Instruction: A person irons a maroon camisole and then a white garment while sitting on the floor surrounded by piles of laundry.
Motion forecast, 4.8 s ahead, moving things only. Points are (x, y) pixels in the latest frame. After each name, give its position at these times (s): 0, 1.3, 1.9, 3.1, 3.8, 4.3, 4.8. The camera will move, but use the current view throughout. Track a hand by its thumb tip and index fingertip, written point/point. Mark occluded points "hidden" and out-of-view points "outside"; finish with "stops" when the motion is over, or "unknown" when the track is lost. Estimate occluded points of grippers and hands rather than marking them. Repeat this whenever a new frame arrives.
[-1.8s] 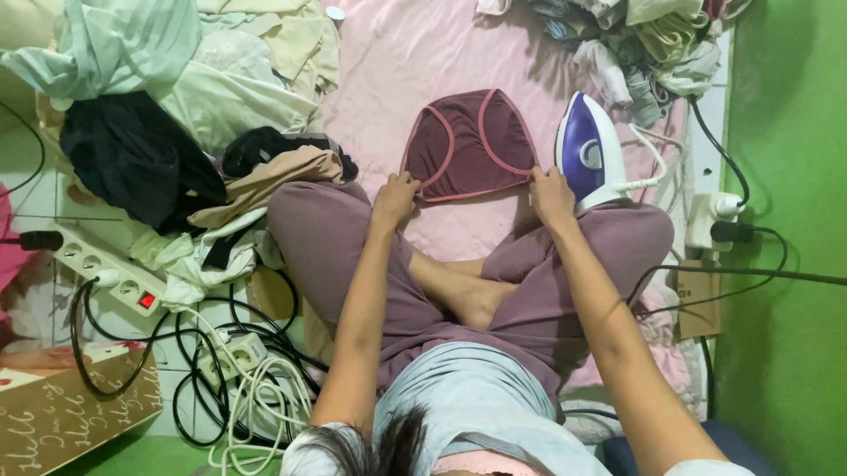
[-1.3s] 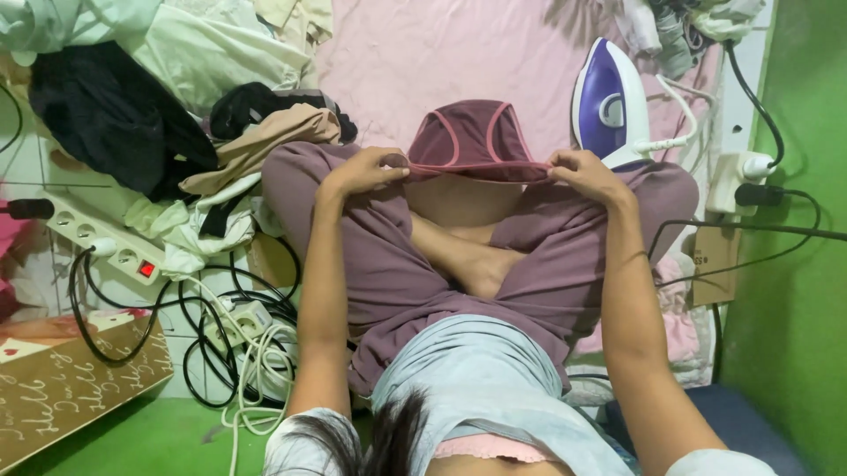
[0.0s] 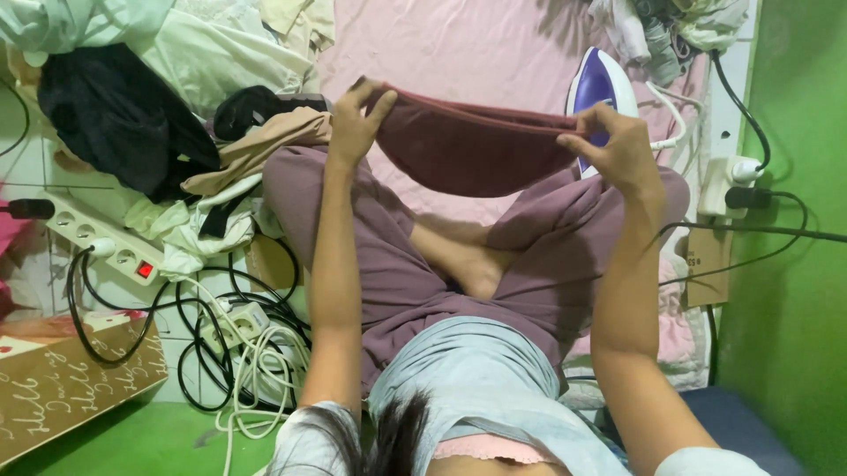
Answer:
maroon underwear with pink trim: (474, 148) (477, 141) (477, 128) (471, 129) (471, 130) (471, 130) (442, 122)
purple and white iron: (601, 108) (601, 108) (601, 108) (601, 108) (605, 109) (550, 101) (478, 123)
left hand: (395, 93)/(392, 92) (417, 116)/(425, 96) (428, 103)/(421, 82) (484, 158)/(486, 121) (368, 127)/(365, 116) (383, 147)/(380, 143) (398, 135)/(393, 138)
right hand: (561, 139)/(581, 137) (538, 133)/(543, 107) (542, 119)/(544, 90) (527, 139)/(536, 110) (625, 104)/(645, 62) (552, 90)/(569, 60) (467, 101)/(481, 84)

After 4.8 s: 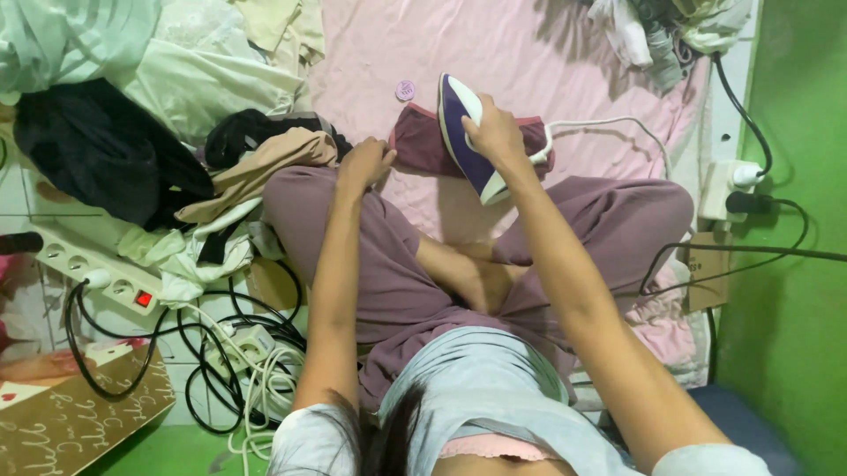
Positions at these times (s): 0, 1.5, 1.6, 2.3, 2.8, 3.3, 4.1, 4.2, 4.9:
maroon underwear with pink trim: (439, 143) (471, 129) (470, 128) (510, 135) stops
purple and white iron: (475, 138) (503, 166) (488, 170) (437, 155) (416, 130) (450, 185) (496, 142) (527, 146) (537, 151)
left hand: (394, 153)/(389, 154) (396, 157)/(391, 156) (395, 158)/(391, 157) (391, 158)/(386, 159) (387, 163)/(378, 165) (384, 163)/(379, 180) (383, 161)/(380, 173) stops
right hand: (464, 118)/(477, 98) (510, 181)/(507, 156) (500, 182)/(498, 159) (422, 156)/(436, 140) (404, 124)/(417, 111) (440, 188)/(450, 172) (499, 148)/(498, 128) (536, 158)/(530, 137) (555, 166)/(540, 146)

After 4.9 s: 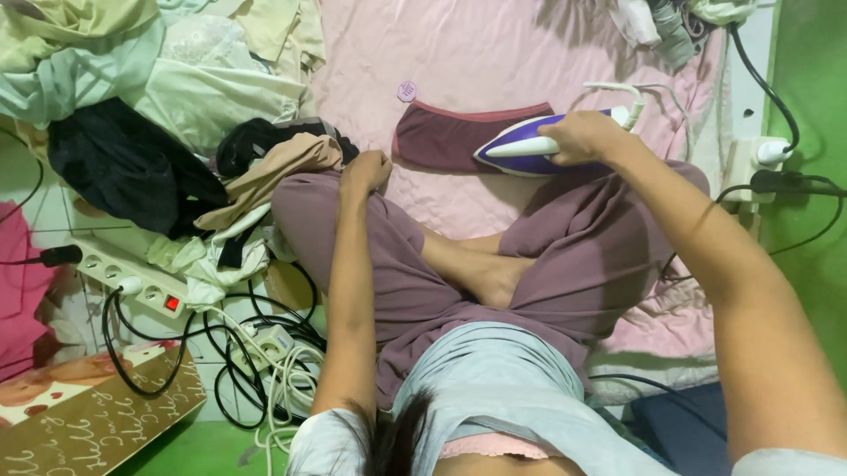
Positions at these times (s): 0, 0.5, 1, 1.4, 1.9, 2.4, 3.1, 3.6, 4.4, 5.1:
purple and white iron: (540, 144) (536, 146) (522, 152) (491, 153) (436, 145) (428, 136) (534, 134) (491, 138) (437, 146) (518, 144)
left hand: (390, 165)/(388, 173) (396, 156)/(399, 144) (397, 158)/(401, 144) (398, 159)/(401, 146) (396, 158)/(392, 147) (395, 160)/(394, 153) (396, 161)/(396, 151) (399, 164)/(397, 153) (399, 165)/(392, 153) (383, 173)/(384, 190)
right hand: (556, 159)/(541, 140) (546, 155)/(542, 134) (531, 161)/(524, 143) (493, 163)/(493, 144) (430, 151)/(436, 136) (423, 131)/(428, 121) (548, 140)/(555, 125) (498, 144)/(498, 129) (428, 142)/(436, 130) (529, 141)/(537, 125)

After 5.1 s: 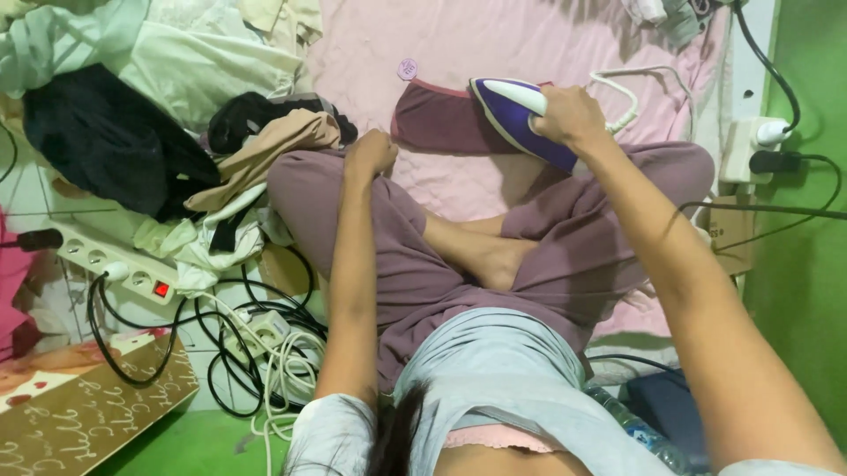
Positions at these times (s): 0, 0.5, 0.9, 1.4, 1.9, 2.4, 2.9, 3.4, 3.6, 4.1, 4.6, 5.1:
maroon underwear with pink trim: (457, 120) (457, 120) (457, 120) (484, 121) (512, 102) (521, 68) (495, 103) (495, 83) (497, 81) (498, 79) (511, 82) (505, 96)
purple and white iron: (524, 120) (519, 108) (613, 88) (623, 87) stops
left hand: (386, 151)/(386, 168) (389, 148)/(384, 161) (402, 136)/(397, 143) (501, 119)/(496, 90) (516, 85)/(519, 81) (482, 119)/(490, 113) (472, 168)/(479, 159) (477, 124)/(482, 114) (471, 111)/(470, 99) (501, 158)/(513, 115) (502, 68)/(506, 28) (493, 66)/(497, 53)
right hand: (536, 116)/(544, 101) (537, 99)/(535, 92) (628, 83)/(639, 77) (644, 80)/(639, 74) stops

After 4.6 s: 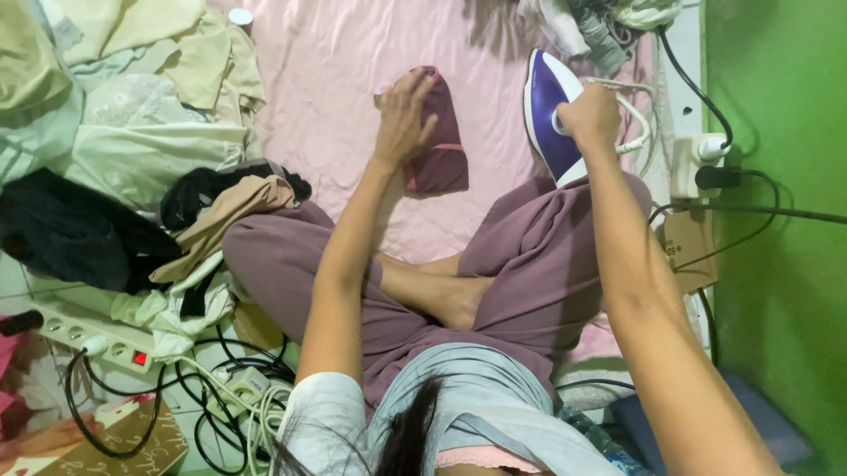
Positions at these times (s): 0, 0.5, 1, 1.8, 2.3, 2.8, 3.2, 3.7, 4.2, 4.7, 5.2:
maroon underwear with pink trim: (435, 134) (435, 145) (435, 146) (430, 153) (430, 155) (431, 155) (427, 157) (432, 158) (433, 159) (422, 152) (422, 152)
purple and white iron: (557, 118) (557, 117) (555, 116) (541, 121) (542, 122) (542, 122) (542, 122) (542, 122) (541, 122) (436, 182) (440, 158)
left hand: (435, 114)/(431, 78) (429, 112)/(430, 99) (445, 155)/(446, 130) (409, 144)/(410, 141) (414, 171)/(415, 154) (414, 178)/(413, 160) (417, 177)/(416, 160) (415, 179)/(414, 160) (417, 178)/(414, 159) (411, 179)/(409, 145) (412, 178)/(403, 144)
right hand: (572, 111)/(577, 106) (570, 111)/(574, 108) (570, 112)/(576, 106) (549, 107)/(557, 76) (496, 141)/(492, 122) (465, 188)/(473, 196) (436, 158)/(430, 130) (434, 154)/(438, 126) (535, 116)/(556, 125) (434, 177)/(459, 172) (434, 148)/(455, 144)

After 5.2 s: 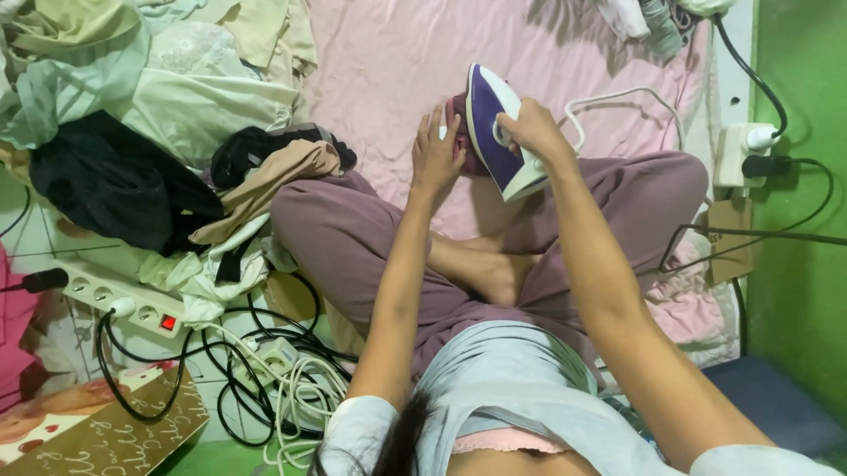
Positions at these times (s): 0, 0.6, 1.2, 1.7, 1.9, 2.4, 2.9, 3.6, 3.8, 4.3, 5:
maroon underwear with pink trim: (466, 135) (466, 135) (466, 135) (466, 135) (466, 135) (466, 135) (466, 135) (466, 135) (466, 135) (466, 135) (483, 120)
purple and white iron: (502, 131) (486, 120) (494, 159) (500, 154) (495, 156) (492, 157) (501, 144) (506, 118) (511, 133) (510, 112) (575, 111)
left hand: (463, 153)/(458, 118) (458, 152)/(454, 115) (455, 162)/(443, 130) (458, 157)/(438, 131) (455, 159)/(439, 134) (457, 168)/(440, 144) (465, 158)/(449, 135) (461, 151)/(463, 123) (462, 160)/(460, 124) (466, 177)/(458, 127) (476, 160)/(499, 132)
right hand: (498, 120)/(514, 119) (484, 102)/(502, 100) (486, 146)/(501, 139) (491, 146)/(503, 137) (489, 147)/(504, 141) (485, 148)/(501, 140) (496, 132)/(515, 123) (506, 100)/(524, 96) (509, 119)/(529, 115) (509, 94)/(530, 92) (580, 100)/(594, 106)

